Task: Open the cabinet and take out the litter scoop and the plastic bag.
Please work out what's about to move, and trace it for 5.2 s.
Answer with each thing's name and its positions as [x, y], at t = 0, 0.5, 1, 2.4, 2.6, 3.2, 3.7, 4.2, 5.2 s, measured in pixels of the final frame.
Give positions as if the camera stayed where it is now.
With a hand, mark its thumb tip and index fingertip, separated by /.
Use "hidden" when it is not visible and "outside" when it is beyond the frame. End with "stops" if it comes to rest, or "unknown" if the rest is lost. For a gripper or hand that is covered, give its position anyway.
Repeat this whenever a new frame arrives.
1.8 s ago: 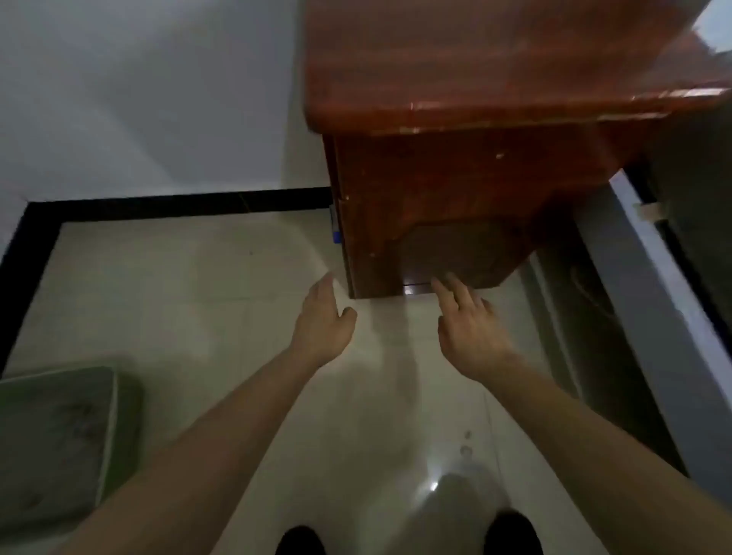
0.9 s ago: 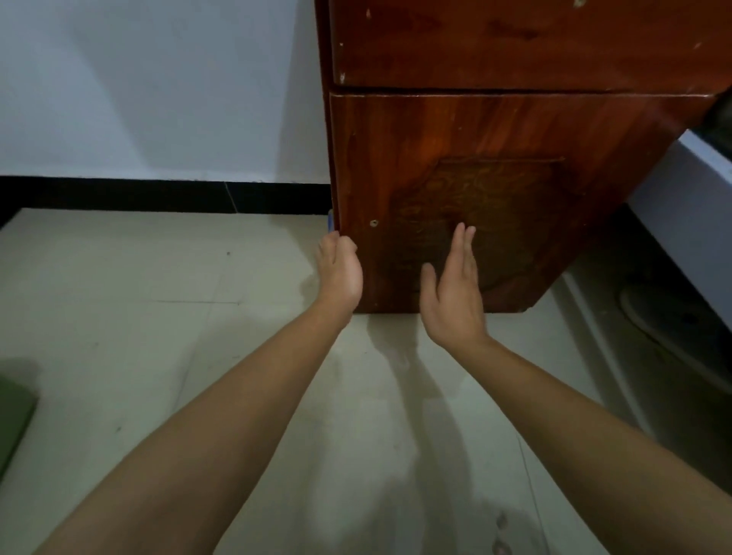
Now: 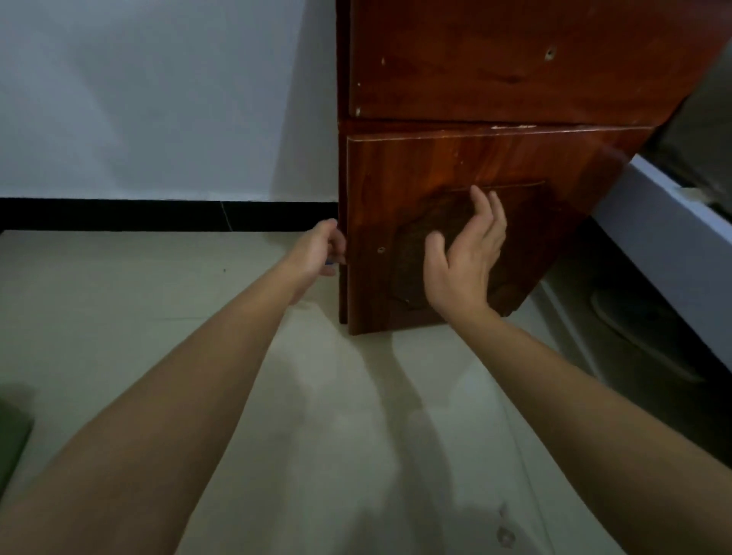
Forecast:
wooden cabinet door: [475, 223] [478, 240] [549, 334] [605, 271] stops
white litter scoop: hidden hidden [374, 235] [374, 235] [376, 236] [401, 255] [472, 225] [483, 237] [477, 238]
translucent plastic bag with red print: hidden hidden [410, 222] [410, 222] [410, 222] [410, 222] [410, 222] [413, 221] [417, 243]
left hand: [328, 218]/[346, 251] [322, 205]/[325, 213] [350, 194]/[337, 193] [368, 353]/[361, 332] [364, 366]/[362, 336] [361, 365]/[363, 334] [391, 307]/[386, 311] [431, 235]/[406, 233] [401, 257]/[394, 249]
right hand: [435, 233]/[472, 192] [370, 156]/[403, 177] [568, 295]/[547, 242] [430, 282]/[429, 286] [390, 265]/[393, 269] [419, 281]/[423, 289] [479, 265]/[486, 266] [483, 277]/[486, 276] [450, 279]/[468, 273]

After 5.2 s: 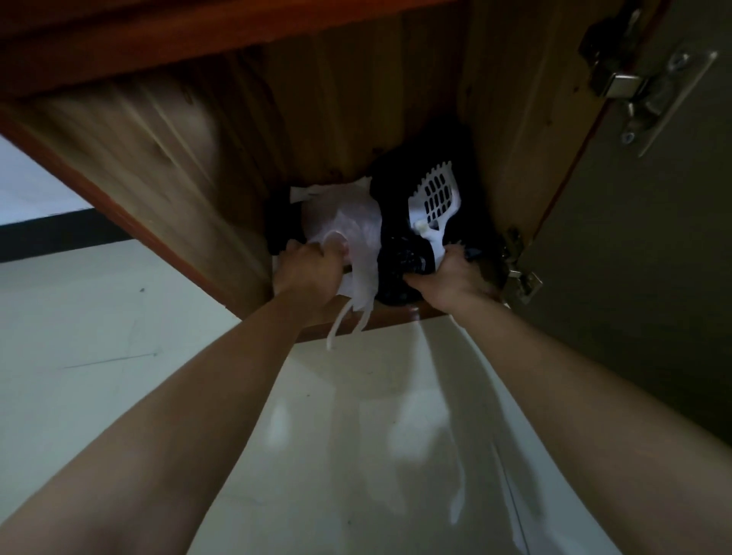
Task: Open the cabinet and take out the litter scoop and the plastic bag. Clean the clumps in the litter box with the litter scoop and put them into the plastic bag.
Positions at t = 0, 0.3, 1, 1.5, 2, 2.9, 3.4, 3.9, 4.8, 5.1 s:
white litter scoop: [435, 206] [437, 208] [440, 205] [389, 205] [307, 281] outside outside outside outside outside
translucent plastic bag with red print: [347, 229] [350, 241] [344, 239] [267, 267] [146, 432] outside outside outside outside outside
left hand: [330, 252]/[323, 239] [332, 232]/[341, 261] [363, 248]/[309, 231] [266, 318]/[229, 263] [157, 480]/[113, 428] outside outside outside outside outside
right hand: [405, 272]/[437, 254] [430, 251]/[423, 265] [439, 255]/[428, 253] [389, 268]/[394, 276] [307, 338]/[326, 339] outside outside outside outside outside

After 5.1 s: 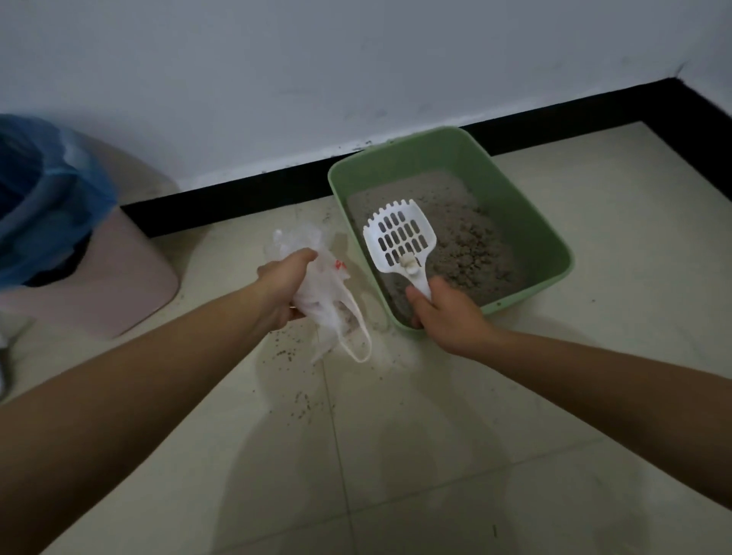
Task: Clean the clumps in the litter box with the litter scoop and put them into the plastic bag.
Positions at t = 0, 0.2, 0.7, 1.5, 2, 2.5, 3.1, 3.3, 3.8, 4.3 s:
white litter scoop: [403, 243] [401, 229] [494, 179] [453, 247] [431, 365] [447, 407] [475, 382] stops
translucent plastic bag with red print: [320, 286] [338, 291] [340, 281] [350, 279] [358, 336] [377, 353] [345, 388] [351, 393] [352, 403] [345, 397]
left hand: [315, 252]/[299, 268] [330, 223]/[305, 258] [343, 289]/[302, 249] [324, 283]/[319, 290] [341, 317]/[345, 328] [348, 319]/[342, 336] [300, 314]/[304, 322] [331, 328]/[336, 310] [334, 377]/[330, 380] [308, 433]/[330, 371]
right hand: [409, 286]/[420, 302] [366, 282]/[380, 306] [454, 250]/[459, 248] [458, 275]/[468, 298] [488, 408]/[503, 404] [490, 417]/[503, 400] [431, 413]/[419, 414] [423, 417]/[413, 421] [377, 378]/[352, 351] [397, 423]/[354, 338]

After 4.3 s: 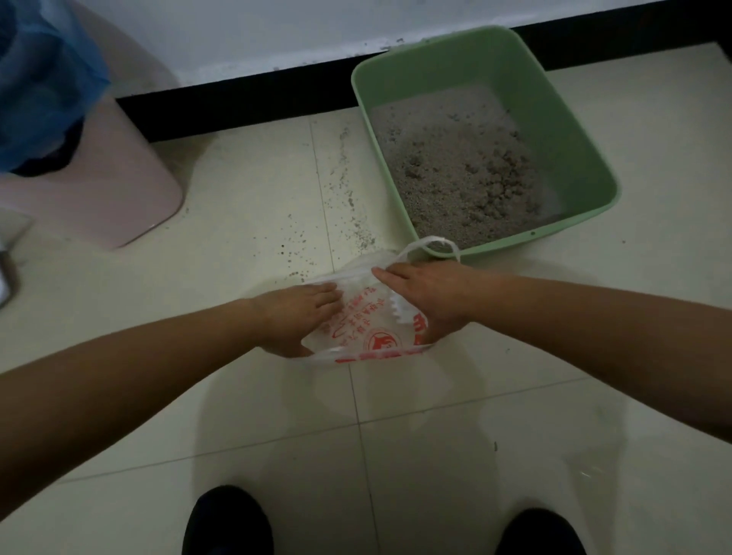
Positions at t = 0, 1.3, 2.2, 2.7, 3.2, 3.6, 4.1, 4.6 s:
white litter scoop: [406, 309] [406, 309] [406, 309] [471, 311] [583, 219] [589, 153] [555, 164] [500, 173]
translucent plastic bag with red print: [366, 315] [364, 292] [376, 302] [385, 308] stops
left hand: [322, 351]/[345, 294] [338, 326]/[339, 248] [368, 278]/[353, 253] [396, 233]/[417, 196] [398, 189]/[375, 162] [409, 195]/[374, 174] [404, 191]/[377, 172] [404, 189]/[380, 178]
right hand: [413, 346]/[373, 261] [405, 306]/[394, 264] [526, 310]/[493, 259] [540, 322]/[525, 300] [639, 268]/[654, 270] [624, 147]/[650, 152] [572, 162]/[603, 166] [511, 185]/[530, 204]

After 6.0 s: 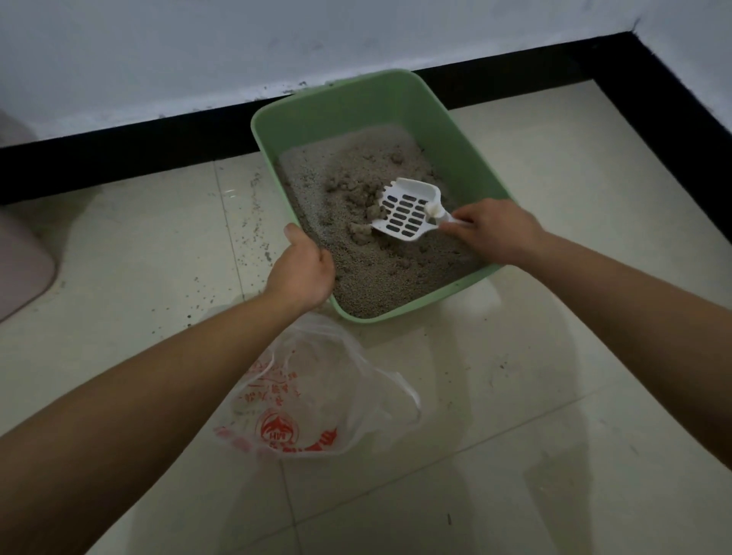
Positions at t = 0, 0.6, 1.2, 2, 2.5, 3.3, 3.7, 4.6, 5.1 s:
white litter scoop: [412, 211] [382, 224] [387, 229] [355, 227] [361, 230] [351, 217] [349, 206] [302, 271] [247, 316]
translucent plastic bag with red print: [311, 391] [311, 391] [311, 391] [311, 391] [311, 391] [272, 409] [282, 344] [290, 350] [257, 356]
gray litter clumps: [361, 223] [353, 221] [356, 221] [324, 226] [325, 225] [319, 210] [312, 200] [258, 271] [185, 326]
left hand: [319, 247]/[280, 230] [319, 246]/[291, 234] [321, 245]/[299, 235] [320, 245]/[301, 235] [321, 232]/[306, 239] [236, 308]/[234, 299] [208, 274]/[206, 279] [251, 344]/[255, 338] [171, 315]/[184, 332]
right hand: [439, 218]/[454, 231] [403, 227]/[425, 246] [419, 235]/[424, 249] [393, 230]/[385, 225] [399, 242]/[397, 244] [397, 238]/[389, 243] [405, 233]/[391, 235] [372, 291]/[354, 302] [329, 330]/[320, 359]

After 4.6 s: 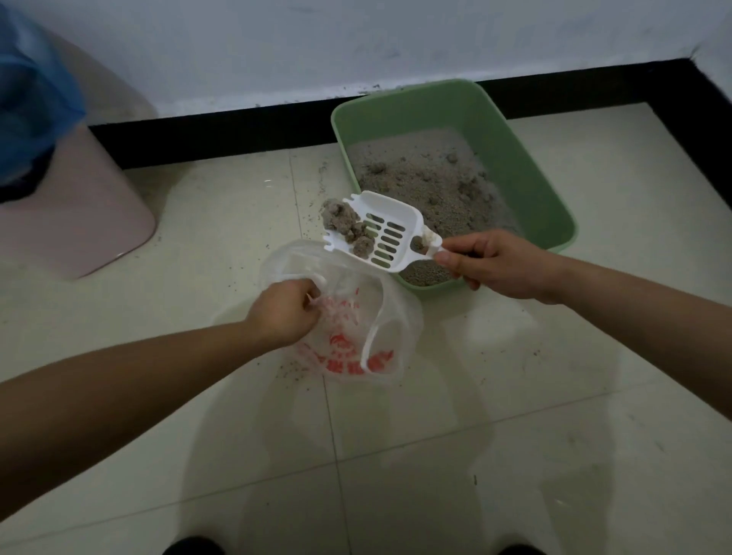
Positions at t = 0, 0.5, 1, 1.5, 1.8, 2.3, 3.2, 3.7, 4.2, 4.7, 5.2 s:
white litter scoop: [380, 232] [337, 259] [309, 282] [307, 269] [326, 259] [463, 183] [375, 149] [408, 195] [421, 178] [471, 221] [414, 204]
translucent plastic bag with red print: [343, 315] [320, 312] [282, 304] [281, 277] [283, 278] [293, 280] [298, 288] stops
gray litter clumps: [348, 225] [297, 256] [281, 284] [266, 298] [277, 297] [288, 295] hidden hidden hidden hidden hidden
left hand: [316, 301]/[318, 298] [262, 263]/[271, 278] [211, 277]/[229, 299] [210, 277]/[230, 295] [212, 243]/[237, 281] [259, 223]/[234, 290] [370, 200]/[377, 199] stops
right hand: [436, 255]/[422, 261] [402, 278]/[395, 297] [351, 289]/[364, 301] [359, 263]/[356, 262] [367, 264]/[382, 276] [494, 199]/[498, 216] [414, 166]/[405, 165] [449, 204]/[437, 207] [462, 171]/[453, 171] [491, 209]/[510, 222] [431, 204]/[440, 225]

